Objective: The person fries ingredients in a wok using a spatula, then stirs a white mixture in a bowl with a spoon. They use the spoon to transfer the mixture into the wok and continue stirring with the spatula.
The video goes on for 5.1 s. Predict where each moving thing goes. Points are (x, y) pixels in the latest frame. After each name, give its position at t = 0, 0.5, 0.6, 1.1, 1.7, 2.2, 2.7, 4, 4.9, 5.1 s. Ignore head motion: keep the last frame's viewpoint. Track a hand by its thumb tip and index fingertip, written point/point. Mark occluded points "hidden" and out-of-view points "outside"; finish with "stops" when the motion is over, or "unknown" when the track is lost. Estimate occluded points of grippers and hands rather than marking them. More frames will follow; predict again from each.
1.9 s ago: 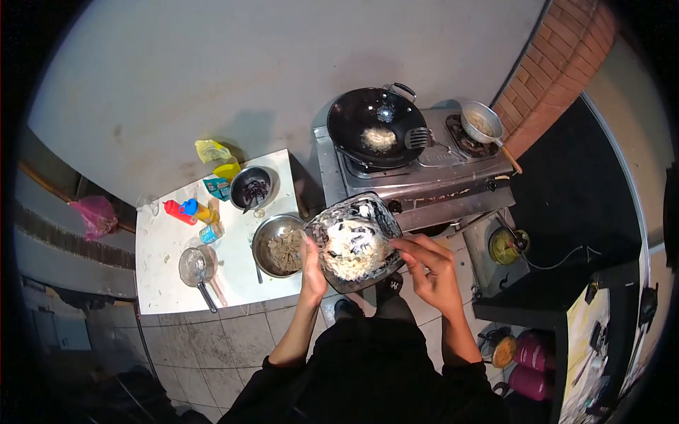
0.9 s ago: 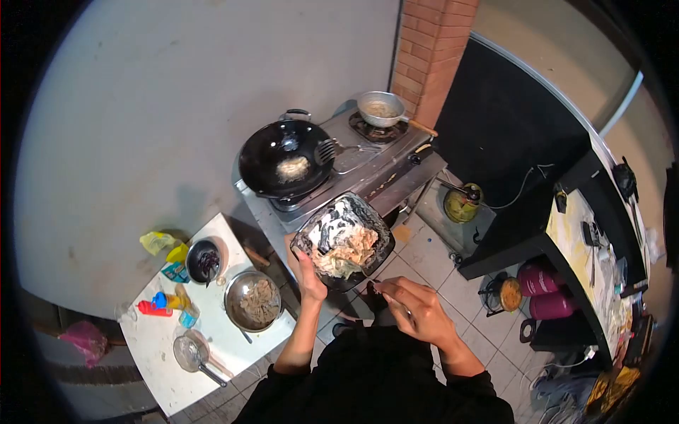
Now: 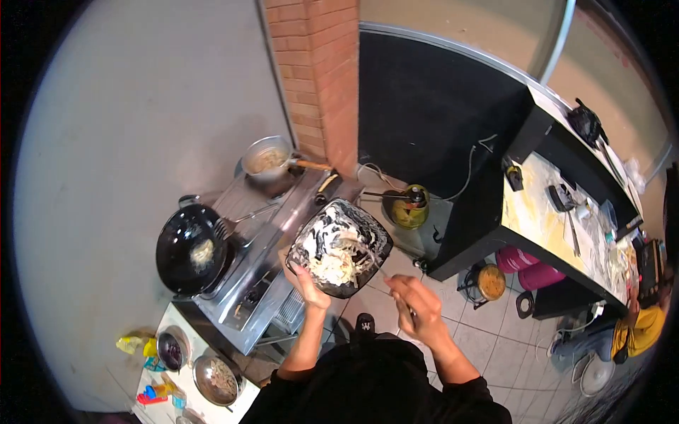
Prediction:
black square bowl of white mixture: (338, 248) (378, 225) (378, 223) (384, 229) (390, 235) (394, 238) (392, 235) (365, 247) stops
metal spoon: (373, 264) (416, 253) (412, 268) (416, 264) (408, 255) (407, 257) (409, 276) (391, 271) (386, 276) (386, 277)
left hand: (286, 267)/(291, 243) (330, 235)/(337, 213) (330, 232)/(336, 210) (337, 244)/(336, 217) (340, 229)/(360, 210) (349, 231)/(365, 214) (348, 233)/(356, 211) (321, 253)/(326, 229) (339, 242)/(339, 238) (346, 247)/(343, 244)
right hand: (396, 296)/(392, 282) (437, 281)/(433, 271) (433, 293)/(432, 279) (438, 295)/(436, 279) (428, 281)/(424, 268) (435, 294)/(421, 272) (429, 298)/(426, 290) (413, 290)/(405, 281) (406, 276)/(393, 282) (402, 274)/(388, 277)

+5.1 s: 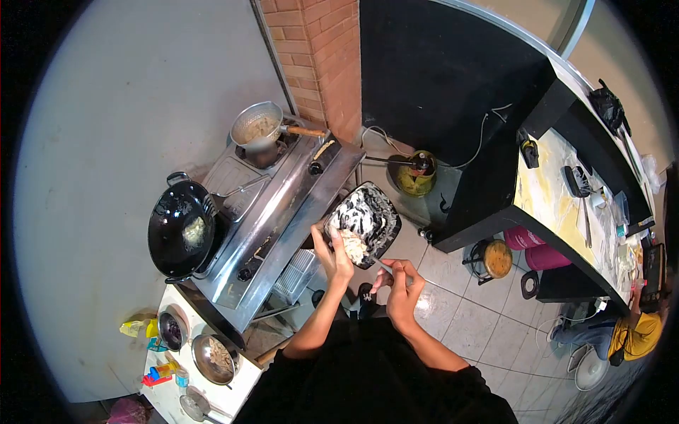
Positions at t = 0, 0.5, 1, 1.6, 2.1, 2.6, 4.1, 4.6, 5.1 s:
black square bowl of white mixture: (362, 225) (335, 232) (243, 288) (211, 329) (237, 284) (309, 230) (442, 181) (477, 180) (489, 184)
metal spoon: (379, 263) (357, 239) (261, 298) (216, 337) (232, 317) (312, 259) (468, 197) (514, 210) (516, 228)
left hand: (334, 228)/(332, 223) (297, 247)/(303, 232) (214, 317)/(219, 298) (194, 358)/(195, 340) (198, 309)/(210, 280) (247, 249)/(274, 216) (397, 156)/(415, 154) (435, 159)/(448, 153) (449, 167)/(462, 157)
right hand: (397, 261)/(382, 263) (378, 239)/(366, 241) (272, 304)/(268, 289) (227, 336)/(225, 331) (257, 333)/(246, 324) (348, 296)/(325, 274) (484, 237)/(482, 207) (529, 247)/(527, 239) (518, 261)/(528, 248)

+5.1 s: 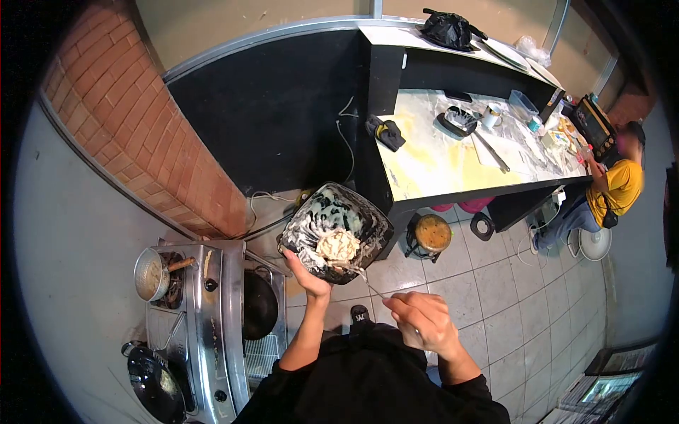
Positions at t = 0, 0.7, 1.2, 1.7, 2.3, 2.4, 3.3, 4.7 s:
black square bowl of white mixture: (335, 233) (329, 245) (328, 253) (331, 253) (330, 250) (332, 245) (338, 240) (291, 236)
metal spoon: (368, 284) (358, 288) (371, 274) (368, 272) (362, 268) (361, 265) (361, 261) (317, 282)
left hand: (281, 253)/(295, 225) (274, 277)/(282, 242) (273, 283)/(282, 245) (273, 278)/(284, 243) (277, 270)/(285, 241) (284, 258)/(294, 236) (302, 249)/(309, 242) (252, 272)/(257, 242)
right hand: (392, 310)/(390, 300) (383, 317)/(382, 304) (398, 289)/(395, 284) (393, 286)/(388, 276) (391, 277)/(385, 275) (393, 267)/(383, 270) (383, 252)/(372, 260) (347, 307)/(344, 301)

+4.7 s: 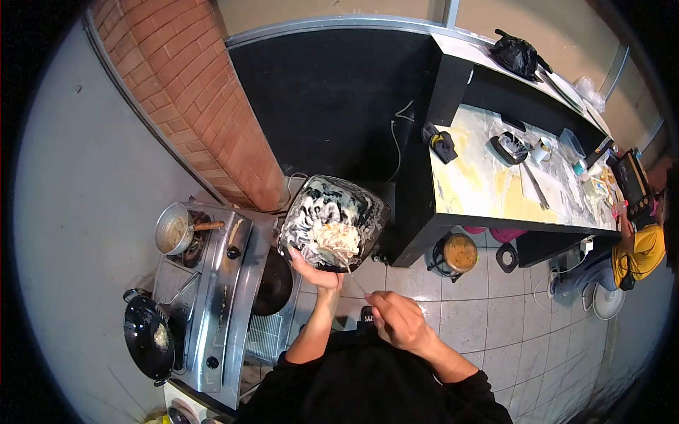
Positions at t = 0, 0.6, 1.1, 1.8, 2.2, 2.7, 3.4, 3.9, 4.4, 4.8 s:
black square bowl of white mixture: (333, 224) (325, 219) (319, 220) (316, 228) (322, 227) (327, 225) (331, 227) (324, 231) (338, 231) (355, 235)
metal spoon: (351, 275) (352, 268) (345, 249) (337, 252) (356, 247) (361, 254) (378, 233) (364, 252) (360, 276) (376, 278)
left hand: (286, 251)/(296, 221) (282, 247)/(291, 215) (276, 251)/(285, 219) (257, 253)/(270, 217) (259, 250)/(275, 213) (269, 247)/(282, 216) (287, 254)/(292, 225) (306, 262)/(280, 240) (300, 252)/(302, 228) (323, 249)/(323, 233)
right hand: (373, 306)/(374, 299) (372, 298)/(372, 290) (374, 270)/(369, 269) (361, 284)/(357, 266) (380, 280)/(380, 261) (378, 281)/(383, 271) (386, 269)/(393, 257) (380, 287)/(384, 278) (380, 286)/(374, 292) (399, 274)/(385, 284)

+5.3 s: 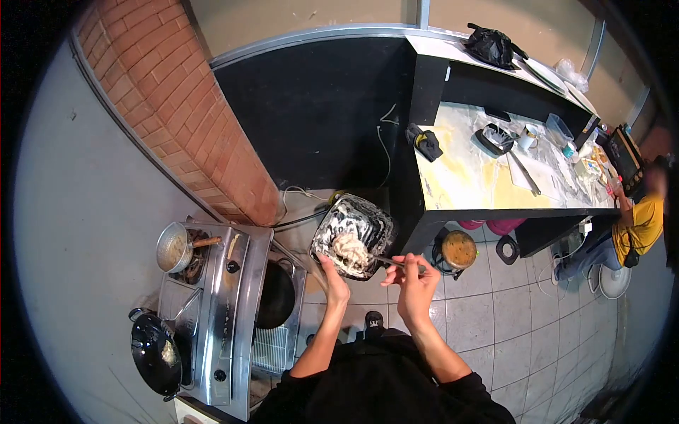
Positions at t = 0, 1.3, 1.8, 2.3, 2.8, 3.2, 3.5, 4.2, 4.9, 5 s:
black square bowl of white mixture: (353, 236) (345, 226) (339, 225) (341, 229) (343, 230) (345, 235) (332, 241) (216, 319) (176, 384) (175, 387)
metal spoon: (384, 260) (360, 251) (346, 256) (360, 261) (374, 251) (365, 259) (357, 246) (242, 369) (188, 415) (182, 421)
left hand: (320, 254)/(315, 242) (315, 262)/(302, 233) (295, 264)/(300, 223) (293, 260)/(302, 223) (299, 264)/(300, 222) (303, 266)/(303, 227) (294, 270)/(293, 232) (189, 353)/(194, 308) (161, 407)/(162, 370) (161, 410)/(161, 374)
right hand: (409, 253)/(394, 259) (386, 281)/(373, 263) (383, 287)/(367, 271) (396, 292)/(383, 276) (397, 272)/(399, 258) (387, 275)/(385, 261) (382, 270)/(380, 252) (263, 365)/(264, 365) (202, 423)/(199, 417) outside

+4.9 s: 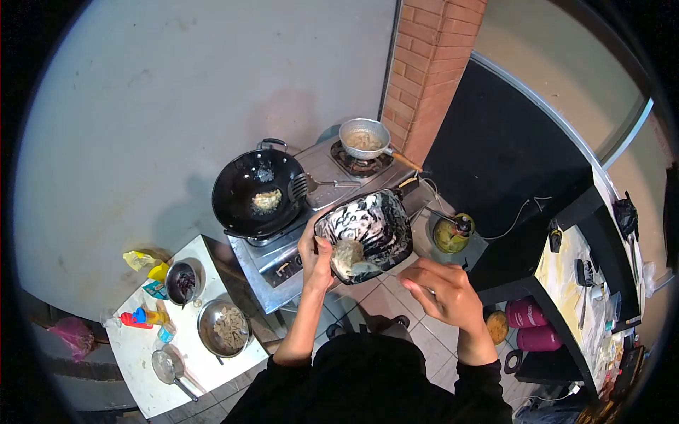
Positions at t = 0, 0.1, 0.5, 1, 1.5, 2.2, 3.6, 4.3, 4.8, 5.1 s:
black square bowl of white mixture: (363, 235) (356, 237) (347, 242) (350, 254) (331, 240) (263, 245) (232, 281) (219, 274) stops
metal spoon: (382, 271) (380, 273) (355, 280) (375, 256) (358, 251) (299, 241) (262, 271) (248, 269) stops
slotted metal spatula: (318, 183) (318, 183) (318, 183) (318, 183) (318, 183) (316, 189) (274, 167) (279, 177) (277, 185) (275, 189)
left hand: (320, 241)/(332, 211) (311, 243)/(325, 212) (303, 247)/(317, 217) (303, 248)/(324, 232) (283, 231)/(305, 223) (220, 263)/(229, 248) (194, 308)/(198, 293) (182, 292)/(192, 276) (182, 297)/(189, 284) (182, 295)/(189, 284)
right hand: (401, 288)/(409, 281) (402, 291)/(410, 285) (377, 312)/(384, 303) (428, 265)/(418, 271) (383, 255)/(388, 250) (352, 191)/(347, 177) (264, 153)/(271, 151) (265, 161)/(273, 157) (272, 164)/(280, 167) (279, 168)/(287, 176)

